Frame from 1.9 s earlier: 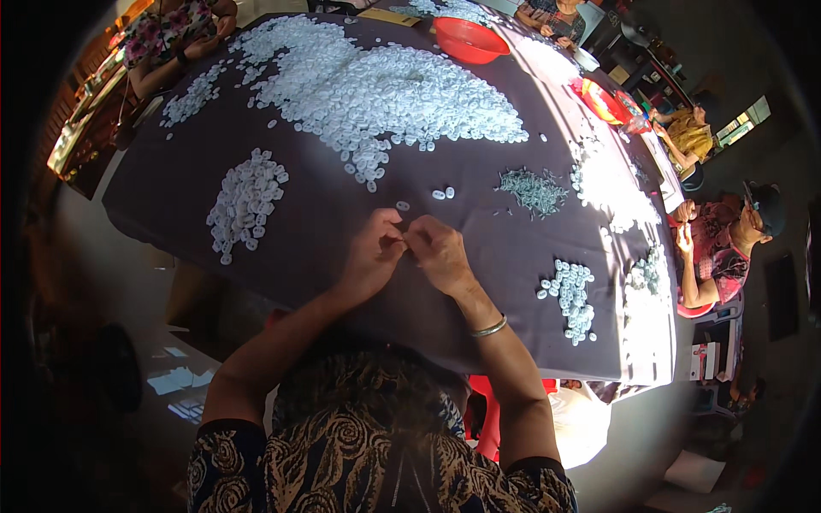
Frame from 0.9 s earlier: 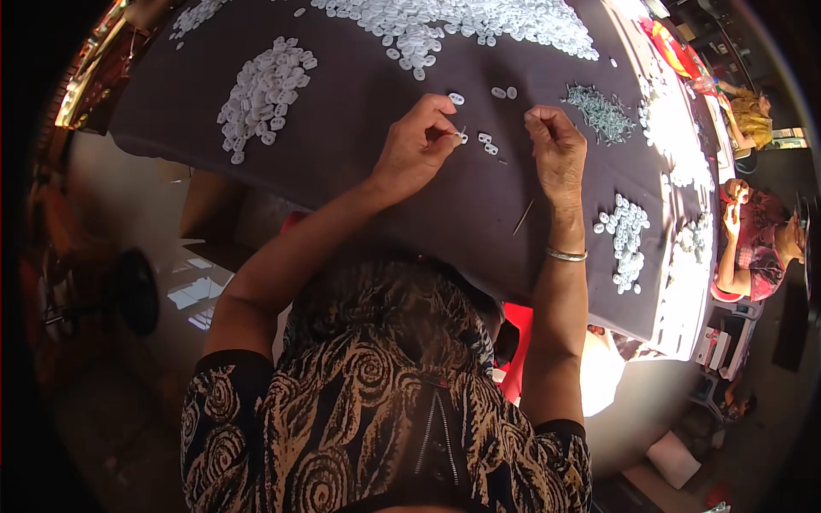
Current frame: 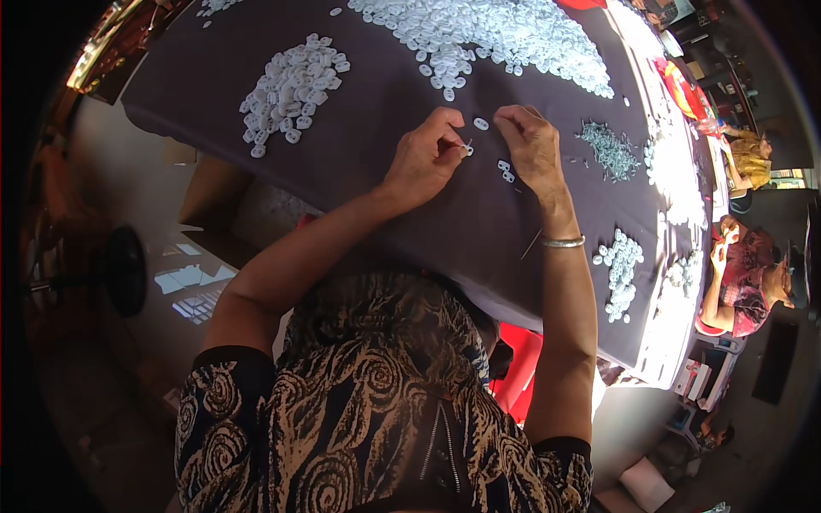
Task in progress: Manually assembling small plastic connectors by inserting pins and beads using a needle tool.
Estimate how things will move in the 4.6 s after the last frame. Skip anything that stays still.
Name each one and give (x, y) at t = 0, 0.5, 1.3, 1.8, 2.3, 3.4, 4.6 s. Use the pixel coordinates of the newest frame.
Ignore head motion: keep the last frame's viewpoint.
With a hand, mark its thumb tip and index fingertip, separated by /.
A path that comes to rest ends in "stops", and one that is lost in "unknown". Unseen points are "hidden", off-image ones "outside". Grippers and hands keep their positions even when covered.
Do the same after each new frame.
white oval connector cap: (481, 123) (485, 126) (481, 142) (476, 149) (480, 154) (475, 166) hidden
left hand: (463, 150)/(460, 136) (468, 151)/(467, 127) (473, 158)/(474, 127) (470, 155)/(471, 125) (473, 162)/(479, 141) (468, 153)/(486, 146) (386, 90)/(385, 85)
right hand: (501, 120)/(502, 113) (485, 128)/(487, 125) (490, 139)/(485, 134) (484, 147)/(481, 144) (477, 170)/(479, 153) (452, 170)/(477, 159) (513, 135)/(527, 157)

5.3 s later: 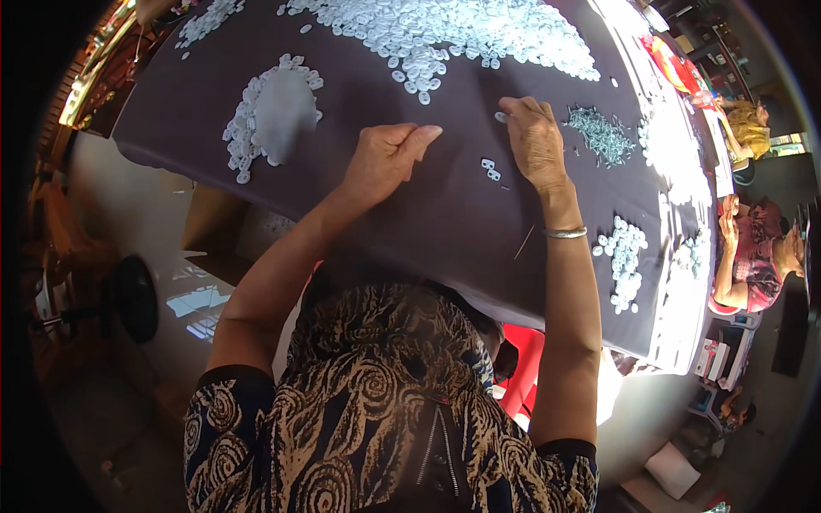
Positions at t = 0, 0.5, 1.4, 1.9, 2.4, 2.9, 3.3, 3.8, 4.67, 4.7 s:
white oval connector cap: (502, 117) (490, 141) (456, 155) (496, 141) stops
white two-hole connector base: (488, 164) (488, 164) (488, 164) (488, 164) (480, 167) (469, 163) (457, 159) (457, 158) (461, 164) (461, 164)
left hand: (435, 130)/(419, 156) (454, 152)/(449, 138) (454, 160)/(456, 125) (438, 149)/(442, 135) (441, 151)/(446, 139) (453, 165)/(459, 147) (459, 167)/(460, 139) stops
right hand: (516, 113)/(510, 102) (495, 139)/(494, 129) (464, 158)/(460, 157) (506, 143)/(506, 138) (487, 166)/(496, 161) (484, 152)/(483, 150) (468, 155)/(464, 150) (465, 159)/(462, 160) (556, 144)/(550, 143) (572, 144)/(567, 143)

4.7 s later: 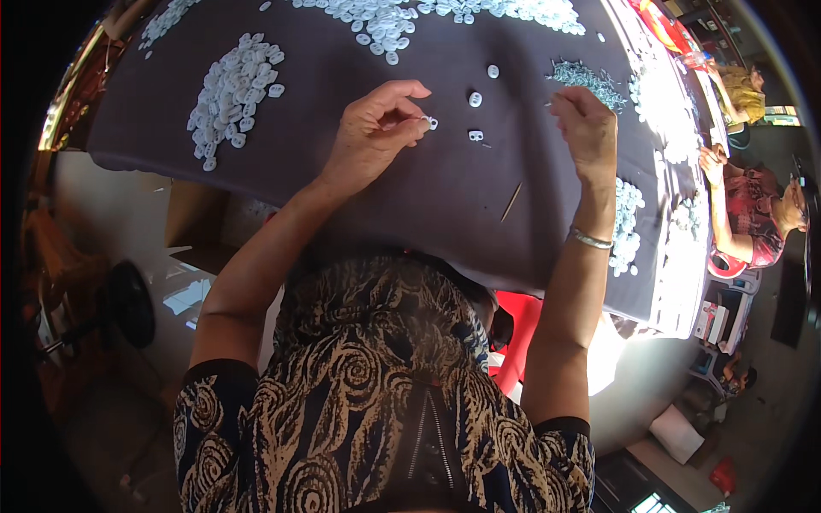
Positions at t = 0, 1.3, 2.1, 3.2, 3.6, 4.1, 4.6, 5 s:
small metal pin: (548, 105) (443, 115) (433, 117) hidden hidden (443, 121) stops
right hand: (556, 97)/(549, 97) (448, 107)/(445, 103) (438, 107)/(434, 106) (431, 112)/(434, 115) (428, 117)/(436, 122) (452, 86)/(450, 110) (526, 69)/(523, 72) (488, 68)/(499, 65)

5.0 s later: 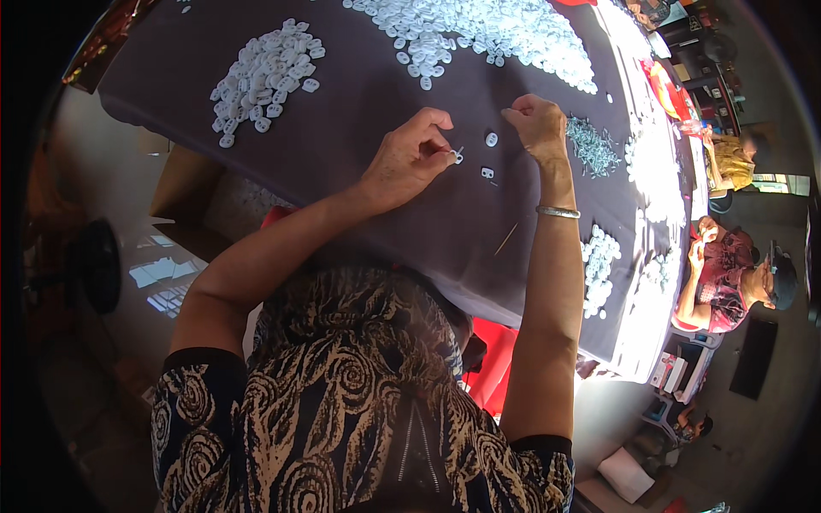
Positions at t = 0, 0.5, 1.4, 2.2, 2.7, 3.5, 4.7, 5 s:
white oval connector cap: (512, 116) (514, 117) (491, 129) (469, 138) (466, 139) (464, 142) stops
right hand: (508, 111)/(518, 109) (508, 121)/(511, 113) (494, 128)/(489, 122) (473, 139)/(470, 133) (470, 140)/(468, 132) (470, 143)/(467, 134) (461, 150)/(458, 142) (451, 162)/(458, 142)

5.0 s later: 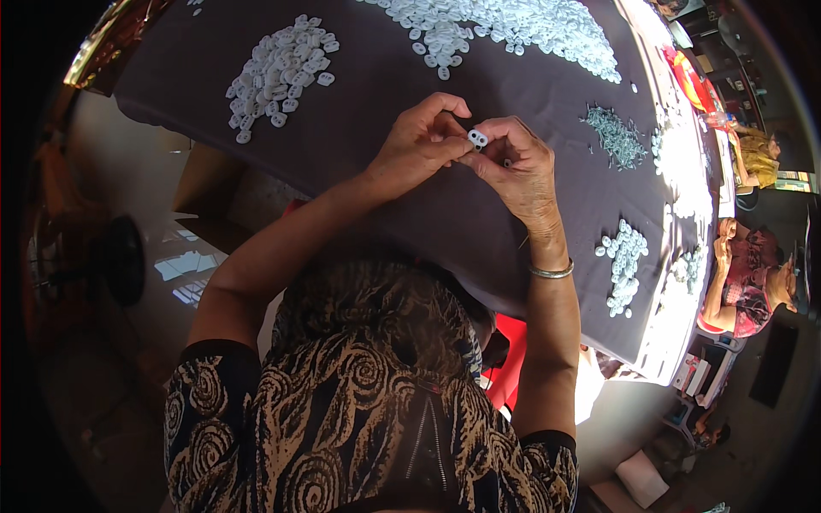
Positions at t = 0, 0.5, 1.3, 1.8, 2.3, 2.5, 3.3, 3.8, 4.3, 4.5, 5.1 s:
white oval connector cap: (477, 137) (482, 142) (475, 160) (479, 154) (475, 153) (473, 157) (468, 158) (438, 123) hidden hidden hidden
left hand: (469, 142)/(470, 114) (474, 137)/(480, 119) (468, 151)/(487, 128) (467, 136)/(479, 127) (471, 149)/(475, 137) (470, 146)/(472, 142) (465, 150)/(471, 135) (431, 112)/(435, 106) (359, 68)/(359, 65) (397, 65)/(399, 51) (448, 72)/(464, 60)
right hand: (471, 154)/(477, 133) (475, 149)/(482, 131) (454, 163)/(479, 161) (468, 151)/(481, 150) (454, 160)/(480, 153) (452, 159)/(480, 155) (455, 163)/(477, 166) (470, 150)/(493, 160) (553, 121)/(558, 144) (547, 124)/(548, 139) (538, 130)/(543, 140)

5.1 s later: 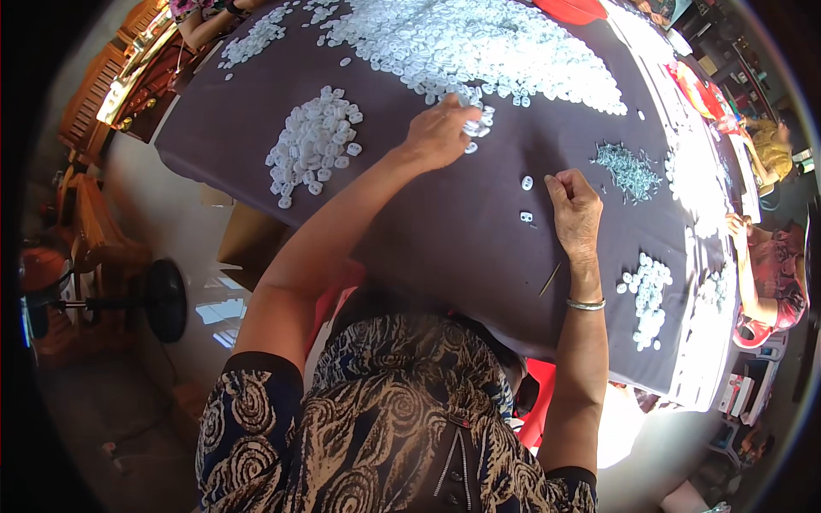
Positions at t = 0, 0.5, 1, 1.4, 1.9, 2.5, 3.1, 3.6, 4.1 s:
white two-hole connector base: (526, 215) (526, 215) (523, 212) (509, 193) (502, 197) (499, 190) (500, 192) (502, 202) (504, 203)
small metal pin: (532, 227) (532, 227) hidden hidden hidden hidden hidden hidden (508, 187)
left hand: (464, 131)/(476, 117) (474, 184)/(482, 178) (488, 205)/(499, 193) (503, 207)/(506, 174) (493, 196)/(497, 165) (493, 195)/(496, 166) (495, 197)/(496, 170) (498, 201)/(501, 171) (498, 204)/(501, 172)
right hand: (551, 177)/(557, 187) (546, 181)/(546, 176) (526, 213)/(535, 211) (516, 190)/(509, 181) (510, 190)/(505, 192) (508, 191)/(502, 193) (513, 194)/(507, 196) (535, 222)/(543, 220) (516, 185)/(513, 182)

